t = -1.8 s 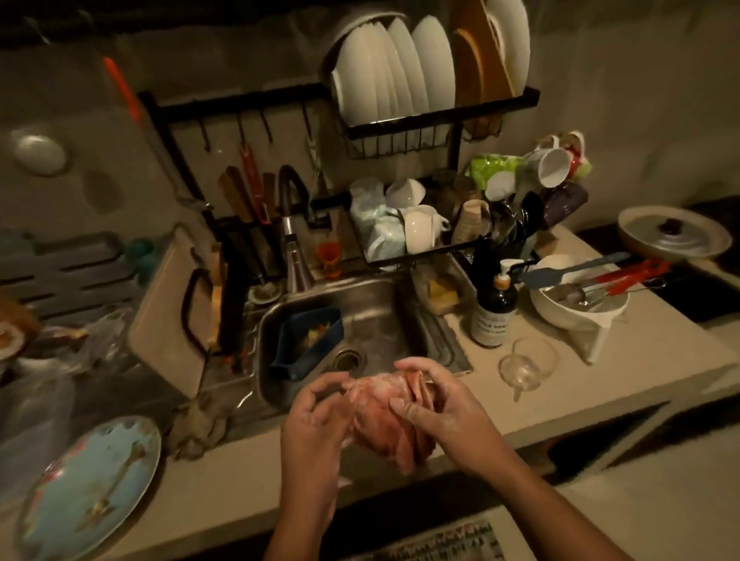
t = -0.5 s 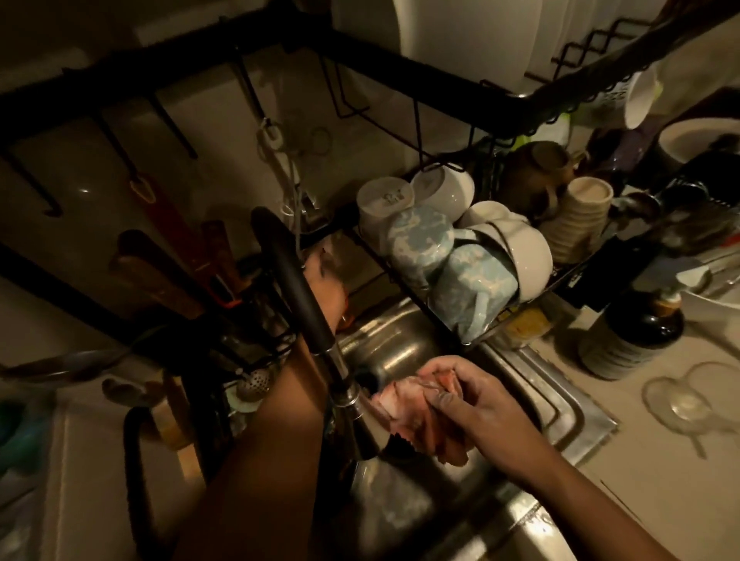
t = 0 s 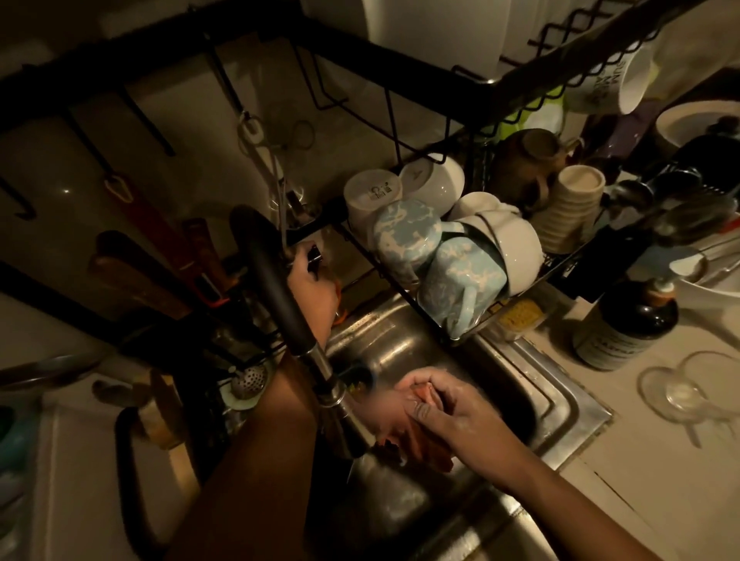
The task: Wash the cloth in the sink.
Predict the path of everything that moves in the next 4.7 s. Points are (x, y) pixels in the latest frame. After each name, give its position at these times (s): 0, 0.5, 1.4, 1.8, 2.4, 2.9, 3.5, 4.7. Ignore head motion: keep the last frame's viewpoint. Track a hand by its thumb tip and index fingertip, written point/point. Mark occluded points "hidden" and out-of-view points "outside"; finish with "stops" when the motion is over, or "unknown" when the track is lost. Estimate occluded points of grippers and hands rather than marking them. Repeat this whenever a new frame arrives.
orange-pink cloth: (414, 426) (391, 463) (384, 467) (384, 487) (386, 444) (378, 462) stops
right hand: (406, 401)/(398, 390) (372, 436)/(365, 424) (378, 460)/(375, 430) (379, 452)/(367, 459) (410, 420)/(380, 438) (380, 435)/(370, 435) (374, 451)/(367, 446) (387, 436)/(377, 451)

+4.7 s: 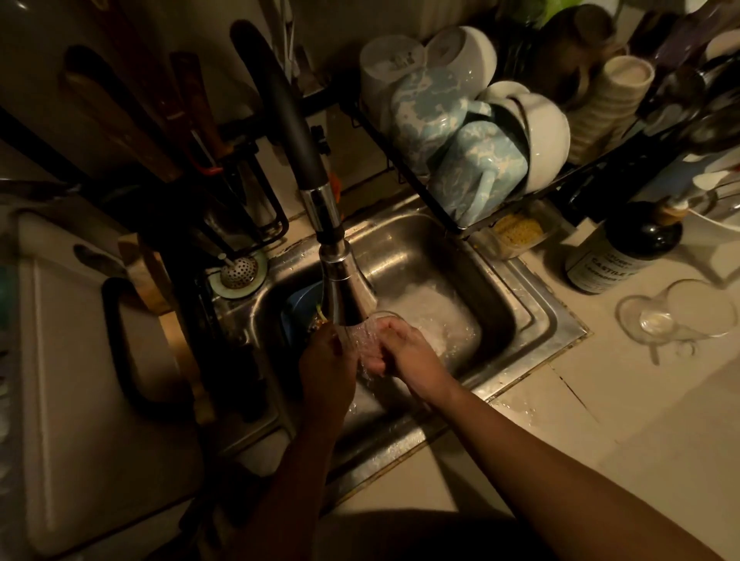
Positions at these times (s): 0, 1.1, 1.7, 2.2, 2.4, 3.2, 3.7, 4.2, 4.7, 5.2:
orange-pink cloth: (368, 347) (371, 346) (381, 334) (367, 351) (360, 348) (379, 347) (401, 350) (363, 356) (380, 347) (375, 351)
left hand: (347, 339)/(350, 336) (349, 347)/(353, 331) (336, 327)/(345, 336) (331, 339)/(339, 331) (337, 338)/(343, 329) (352, 339)/(357, 334) (389, 340)/(388, 323) (352, 329)/(354, 295) (343, 340)/(335, 333) (359, 341)/(361, 324)
right hand: (376, 327)/(365, 338) (382, 323)/(373, 333) (410, 321)/(407, 323) (403, 311)/(397, 287) (387, 350)/(374, 325) (396, 318)/(395, 330) (381, 320)/(381, 306) (387, 352)/(380, 352) (400, 292)/(399, 296) (370, 321)/(365, 322)

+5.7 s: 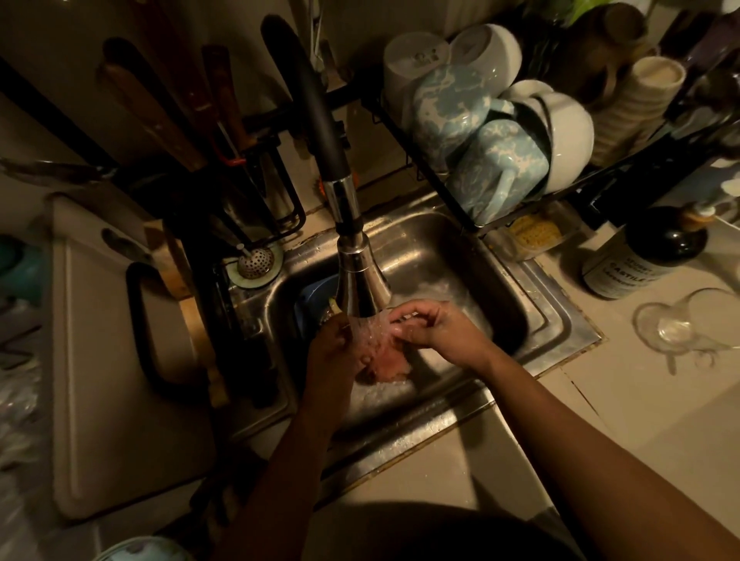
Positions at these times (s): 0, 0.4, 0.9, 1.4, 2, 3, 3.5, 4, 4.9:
orange-pink cloth: (382, 350) (381, 348) (384, 345) (377, 344) (387, 347) (385, 331) (389, 331) (388, 348) (391, 348)
left hand: (370, 340)/(372, 320) (367, 322)/(382, 328) (361, 355)/(351, 326) (392, 345)/(371, 318) (388, 343)/(386, 325) (380, 341)/(377, 327) (377, 323)/(383, 324) (373, 327)/(385, 325) (374, 325)/(386, 331)
right hand: (393, 333)/(389, 320) (395, 331)/(381, 348) (412, 345)/(397, 312) (388, 320)/(374, 322) (397, 320)/(388, 328) (402, 318)/(390, 313) (391, 318)/(382, 324) (388, 342)/(383, 356) (395, 352)/(387, 359)

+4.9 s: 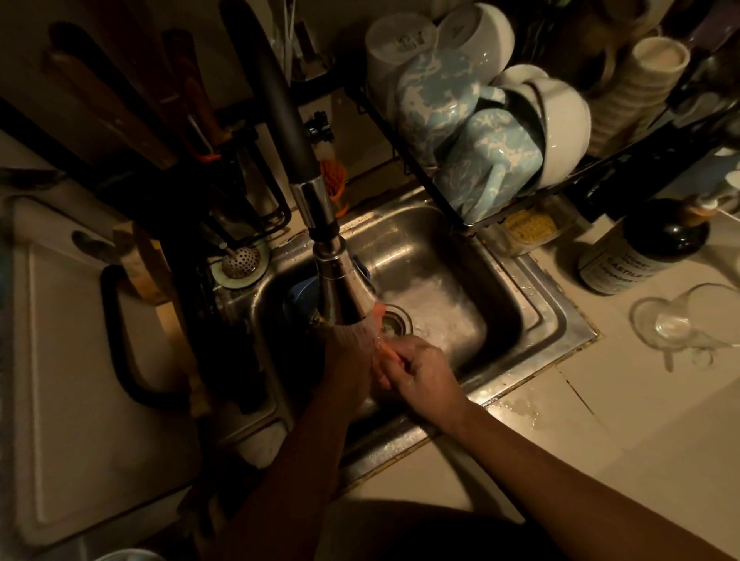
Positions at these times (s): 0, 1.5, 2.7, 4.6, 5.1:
orange-pink cloth: (380, 350) (379, 347) (379, 330) (389, 340) (394, 351)
left hand: (363, 326)/(375, 332) (370, 336)/(364, 330) (336, 316)/(354, 319) (383, 351)/(380, 352) unknown
right hand: (385, 354)/(376, 362) (384, 349)/(379, 360) (374, 353)/(375, 310) (391, 327)/(382, 327) (406, 338)/(392, 329)

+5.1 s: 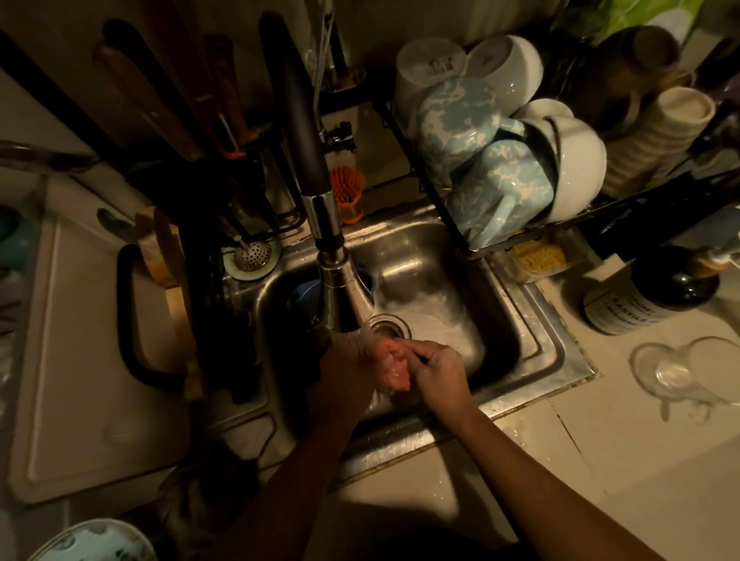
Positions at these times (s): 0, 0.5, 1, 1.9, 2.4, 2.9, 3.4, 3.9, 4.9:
orange-pink cloth: (388, 362) (390, 350) (374, 356) (373, 377) (392, 360) (399, 348) (392, 356) (385, 348) (397, 329)
right hand: (402, 351)/(389, 341) (401, 351)/(392, 354) (381, 363)/(375, 367) (379, 374)/(378, 388) (397, 351)/(394, 360) (410, 330)/(396, 331) (390, 350)/(401, 383) (386, 345)/(390, 370) (398, 320)/(395, 311)

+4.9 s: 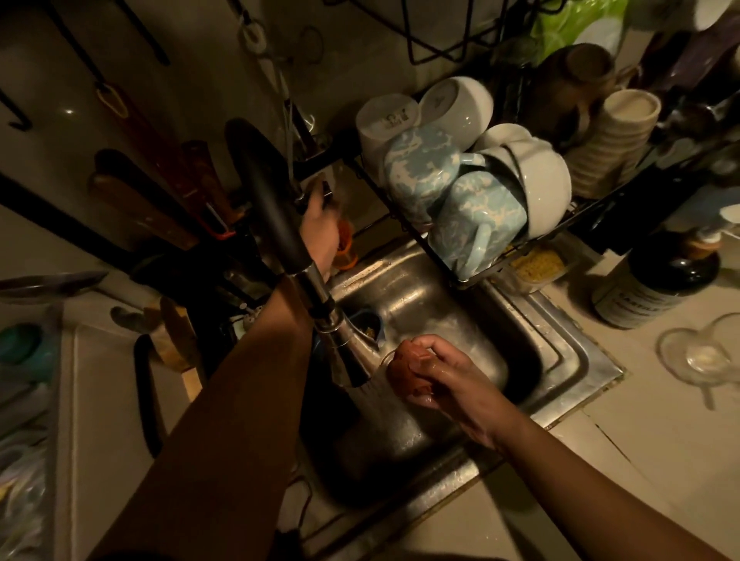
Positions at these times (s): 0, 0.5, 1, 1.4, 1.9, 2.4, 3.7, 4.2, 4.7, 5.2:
orange-pink cloth: (408, 369) (403, 368) (410, 371) (414, 384) (421, 387) (433, 362) (439, 383) (428, 369) (418, 359) (410, 356)
right hand: (407, 361)/(403, 352) (403, 366)/(399, 352) (410, 352)/(402, 353) (420, 377)/(409, 378) (433, 360)/(413, 353) (431, 361)/(417, 348) (434, 349)/(424, 366) (426, 334)/(412, 373) (425, 331)/(419, 348) (412, 348)/(409, 344)

